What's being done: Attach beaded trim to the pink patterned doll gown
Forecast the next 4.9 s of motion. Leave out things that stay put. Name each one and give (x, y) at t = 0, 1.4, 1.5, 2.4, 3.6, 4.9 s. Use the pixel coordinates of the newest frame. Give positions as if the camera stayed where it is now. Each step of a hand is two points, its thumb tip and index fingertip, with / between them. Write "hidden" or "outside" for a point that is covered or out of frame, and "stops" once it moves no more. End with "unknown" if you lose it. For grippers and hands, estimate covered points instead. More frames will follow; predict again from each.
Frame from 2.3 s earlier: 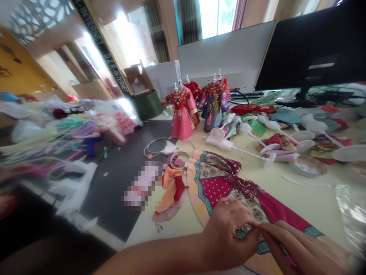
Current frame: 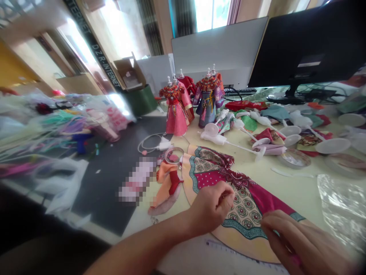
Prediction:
pink pen-shaped craft tool: (295, 258) hidden hidden (263, 221) (331, 218) (276, 223)
small beaded trim strip: hidden hidden hidden (231, 190) (223, 187) (224, 188)
left hand: (231, 194)/(232, 198) (212, 201)/(213, 204) (212, 198)/(212, 202) (244, 195)/(234, 186) (234, 191)/(228, 183) (235, 194)/(228, 185)
right hand: (270, 231)/(262, 228) (294, 215)/(283, 218) (296, 203)/(290, 208) (260, 214)/(240, 194) (340, 205)/(304, 205) (266, 221)/(258, 215)

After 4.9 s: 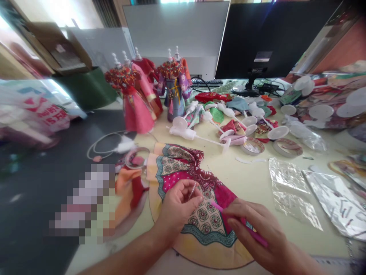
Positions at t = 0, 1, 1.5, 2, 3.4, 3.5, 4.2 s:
pink pen-shaped craft tool: (240, 223) hidden hidden (238, 225) (233, 225) (231, 227) (225, 230)
small beaded trim strip: (193, 190) (192, 191) (192, 191) (192, 191) (184, 183) (185, 184) (187, 187)
left hand: (203, 196)/(197, 185) (205, 197)/(197, 186) (204, 198)/(197, 186) (204, 197)/(197, 187) (194, 185)/(190, 178) (194, 187)/(191, 180) (194, 190)/(194, 184)

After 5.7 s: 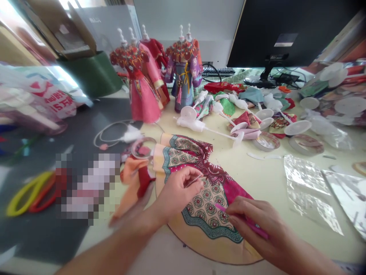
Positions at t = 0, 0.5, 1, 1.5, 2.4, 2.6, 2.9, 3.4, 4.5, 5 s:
pink pen-shaped craft tool: (242, 221) (234, 222) (226, 228) (226, 228) (224, 228) (224, 230) (223, 233) (242, 203) (233, 203) (230, 205)
small beaded trim strip: (197, 179) (196, 180) (196, 179) (196, 181) (200, 186) (200, 186) (200, 187) (205, 193) (220, 208) (221, 214)
left hand: (203, 181)/(202, 177) (203, 181)/(203, 177) (203, 180)/(202, 176) (201, 189)/(203, 183) (196, 197)/(202, 194) (196, 196)/(202, 194) (197, 195)/(203, 191) (210, 196)/(215, 198) (220, 211)/(225, 213) (216, 218)/(214, 227)
right hand: (232, 219)/(228, 217) (226, 223)/(220, 218) (221, 227)/(212, 223) (221, 228)/(210, 224) (222, 228)/(211, 225) (222, 231)/(212, 228) (225, 235)/(214, 232) (235, 210)/(225, 202) (230, 213)/(223, 212) (229, 220)/(224, 222)

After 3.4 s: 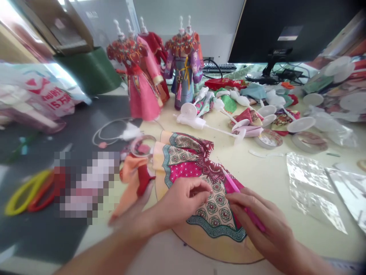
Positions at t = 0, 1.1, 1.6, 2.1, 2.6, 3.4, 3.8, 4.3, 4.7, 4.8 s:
pink pen-shaped craft tool: (244, 202) (234, 202) (231, 204) (234, 209) (236, 208) (235, 195) (232, 201) (231, 205) (230, 202) (230, 202)
small beaded trim strip: (206, 192) (221, 207) (222, 213) (225, 218) (227, 220) (217, 193) (216, 192) (214, 190) (213, 188) (211, 186)
left hand: (211, 194)/(216, 197) (221, 210)/(226, 212) (218, 217)/(215, 227) (216, 224)/(215, 232) (218, 223)/(217, 233) (213, 197)/(215, 190) (211, 198)/(221, 193) (208, 197)/(221, 191) (207, 193)/(216, 185) (207, 192)/(214, 181)
right hand: (237, 209)/(226, 200) (232, 212)/(224, 211) (231, 219)/(225, 221) (235, 223)/(232, 228) (234, 221)/(236, 230) (232, 204)/(222, 196) (228, 213)/(216, 200) (227, 221)/(213, 193) (225, 217)/(213, 191) (225, 218)/(213, 191)

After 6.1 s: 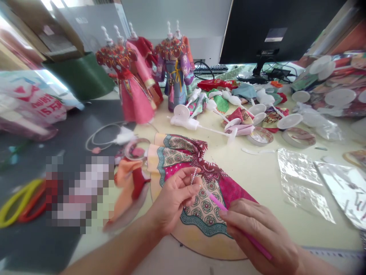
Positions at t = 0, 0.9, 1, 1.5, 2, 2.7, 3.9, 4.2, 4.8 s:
pink pen-shaped craft tool: (239, 225) (236, 223) (236, 223) (238, 224) (238, 221) (214, 211) (212, 208) stops
small beaded trim strip: (194, 177) (195, 177) (195, 177) (195, 178) (183, 167) (182, 176) stops
left hand: (202, 184)/(199, 171) (203, 185)/(200, 173) (203, 185)/(200, 173) (204, 186)/(200, 173) (191, 170)/(189, 165) (188, 180)/(191, 173) (188, 183)/(193, 176) stops
right hand: (234, 228)/(221, 217) (233, 226)/(220, 216) (234, 225)/(220, 215) (235, 227)/(221, 216) (234, 224)/(220, 213) (214, 217)/(200, 212) (215, 213)/(199, 206) stops

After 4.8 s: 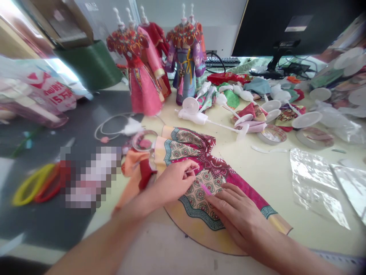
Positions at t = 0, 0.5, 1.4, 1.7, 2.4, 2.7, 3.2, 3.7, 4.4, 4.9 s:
pink pen-shaped craft tool: (219, 202) (219, 204) (219, 204) (219, 204) (219, 203) (220, 203) (219, 203) (220, 203) (235, 191) (235, 190)
small beaded trim strip: (192, 170) (192, 171) (197, 172) (197, 172) (198, 172) (199, 172) (200, 171) (200, 172) (207, 176) (220, 197)
left hand: (195, 176)/(199, 170) (194, 176)/(200, 170) (193, 178)/(201, 172) (193, 180)/(201, 173) (193, 179)/(202, 172) (192, 178)/(203, 171) (194, 179)/(205, 171) (194, 178)/(203, 170) (206, 177)/(209, 176) (224, 201)/(233, 196)
right hand: (222, 206)/(206, 201) (222, 210)/(205, 202) (219, 209)/(205, 200) (218, 209)/(206, 200) (218, 209)/(207, 197) (218, 208)/(208, 196) (218, 207)/(208, 196) (220, 209)/(209, 197) (235, 202)/(220, 191) (230, 197)/(222, 193)

